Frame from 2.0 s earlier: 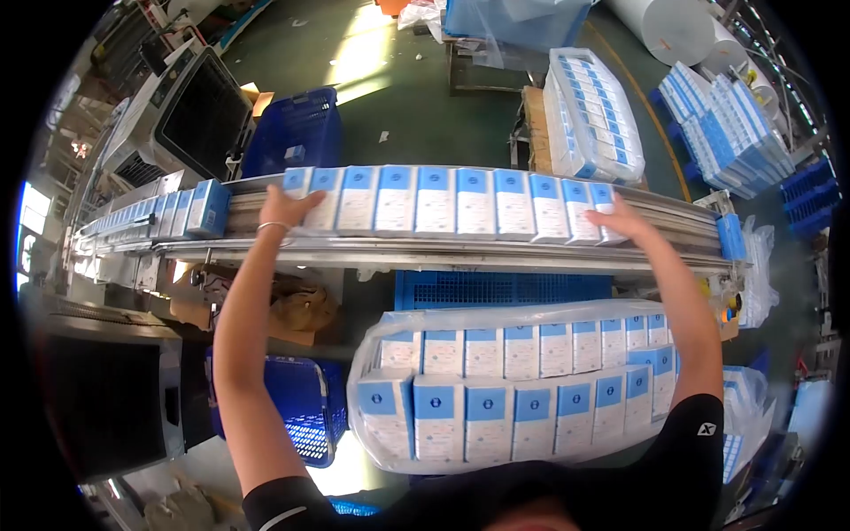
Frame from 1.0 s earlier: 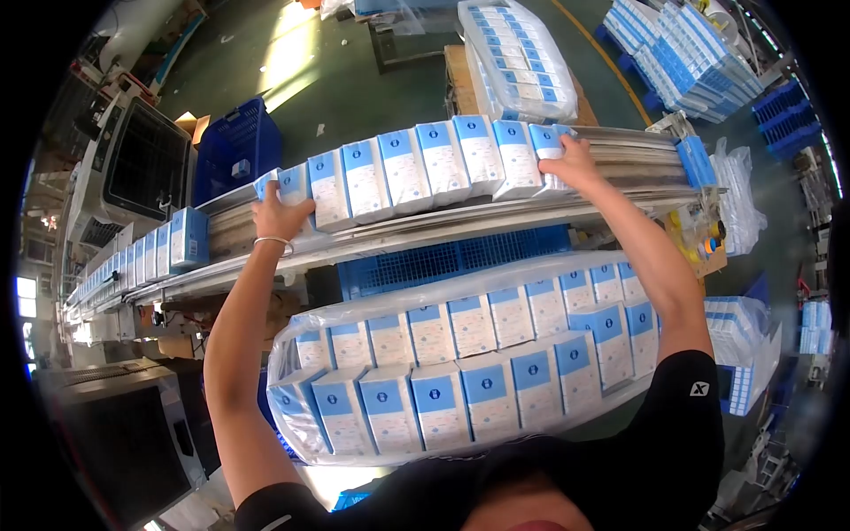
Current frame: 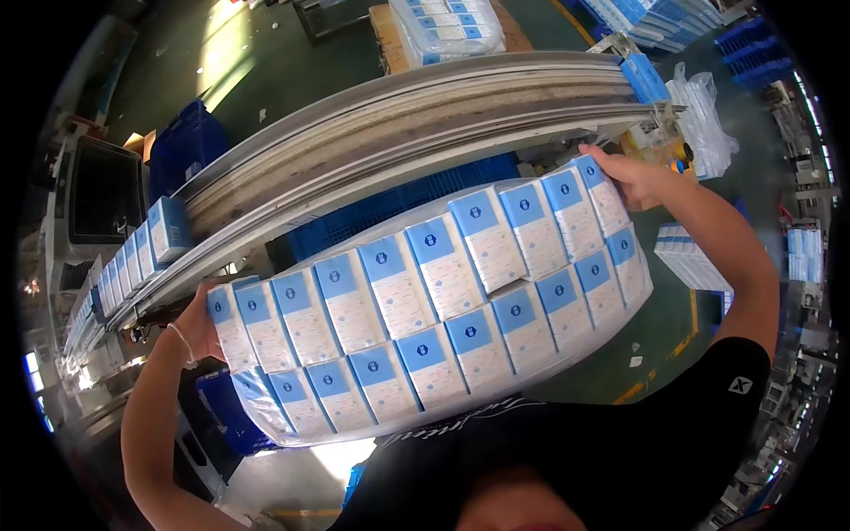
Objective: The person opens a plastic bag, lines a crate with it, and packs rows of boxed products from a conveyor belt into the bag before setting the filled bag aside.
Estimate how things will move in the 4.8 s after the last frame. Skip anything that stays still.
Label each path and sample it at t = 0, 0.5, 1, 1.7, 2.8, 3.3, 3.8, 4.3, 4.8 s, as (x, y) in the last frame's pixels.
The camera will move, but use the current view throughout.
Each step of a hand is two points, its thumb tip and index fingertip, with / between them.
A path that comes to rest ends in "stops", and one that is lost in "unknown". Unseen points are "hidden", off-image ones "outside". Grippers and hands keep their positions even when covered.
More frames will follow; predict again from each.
row of blue and white boxes: (418, 272) (420, 275) (420, 275) (397, 278) (407, 297) hidden hidden hidden hidden
clear plastic bag filled with boxes: (438, 325) (430, 313) (430, 311) (375, 414) (386, 366) (403, 373) (507, 339) (555, 319) (555, 319)
clear plastic bag: hidden hidden hidden hidden hidden (254, 513) outside (183, 393) (114, 306)
left hand: (215, 277)/(249, 300) (221, 282)/(221, 289) (237, 277)/(232, 289) (201, 350)/(187, 348) (317, 315)/(311, 301) (376, 339)/(374, 336) (239, 516)/(243, 521) (151, 411)/(154, 398) (106, 371)/(101, 369)
right hand: (580, 147)/(576, 179) (579, 161)/(582, 179) (579, 167)/(582, 165) (635, 199)/(638, 180) (537, 294)/(540, 285) (387, 334)/(388, 330) (281, 420)/(280, 416) (266, 337)/(278, 319) (187, 208)/(193, 197)

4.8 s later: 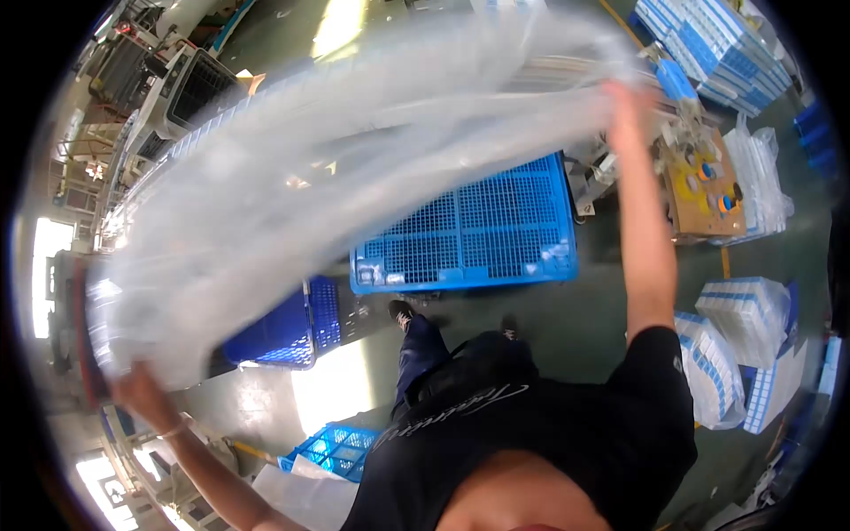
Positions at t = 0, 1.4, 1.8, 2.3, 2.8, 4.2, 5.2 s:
clear plastic bag: (345, 173) (449, 219) (453, 220) (459, 229) (461, 200) (459, 214) (459, 214)
row of blue and white boxes: hidden hidden hidden hidden (520, 27) (557, 32) (451, 194)
left hand: (173, 341)/(160, 333) (377, 204)/(386, 171) (386, 228)/(389, 210) (400, 209)/(397, 194) (418, 179)/(415, 169) (489, 25)/(461, 15) (363, 201)/(350, 192)
right hand: (590, 99)/(585, 93) (542, 217)/(535, 204) (522, 170)/(529, 184) (522, 200)/(514, 187) (552, 52)/(562, 38) (635, 47)/(643, 41) (533, 188)/(547, 175)

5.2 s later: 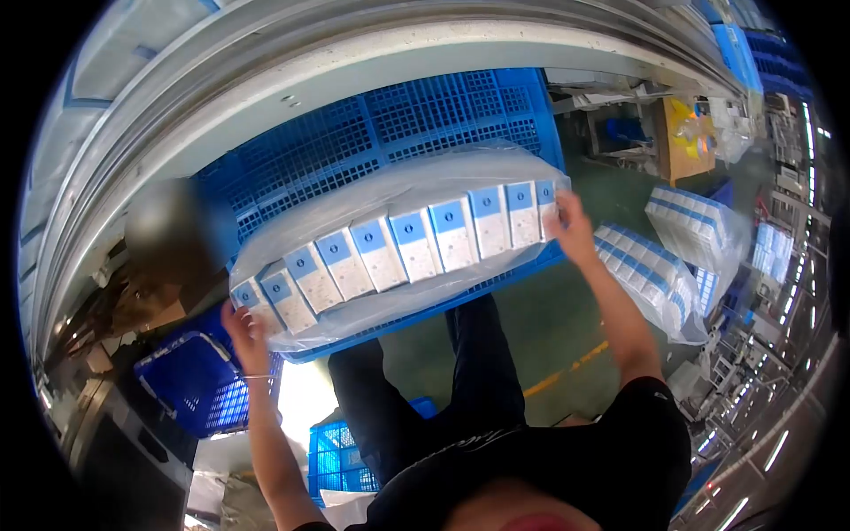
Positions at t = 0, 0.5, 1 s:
left hand: (268, 316)/(237, 302) (253, 309)/(231, 303) (375, 264)/(372, 232)
right hand: (540, 224)/(557, 193) (558, 210)/(568, 178) (434, 240)/(418, 214)

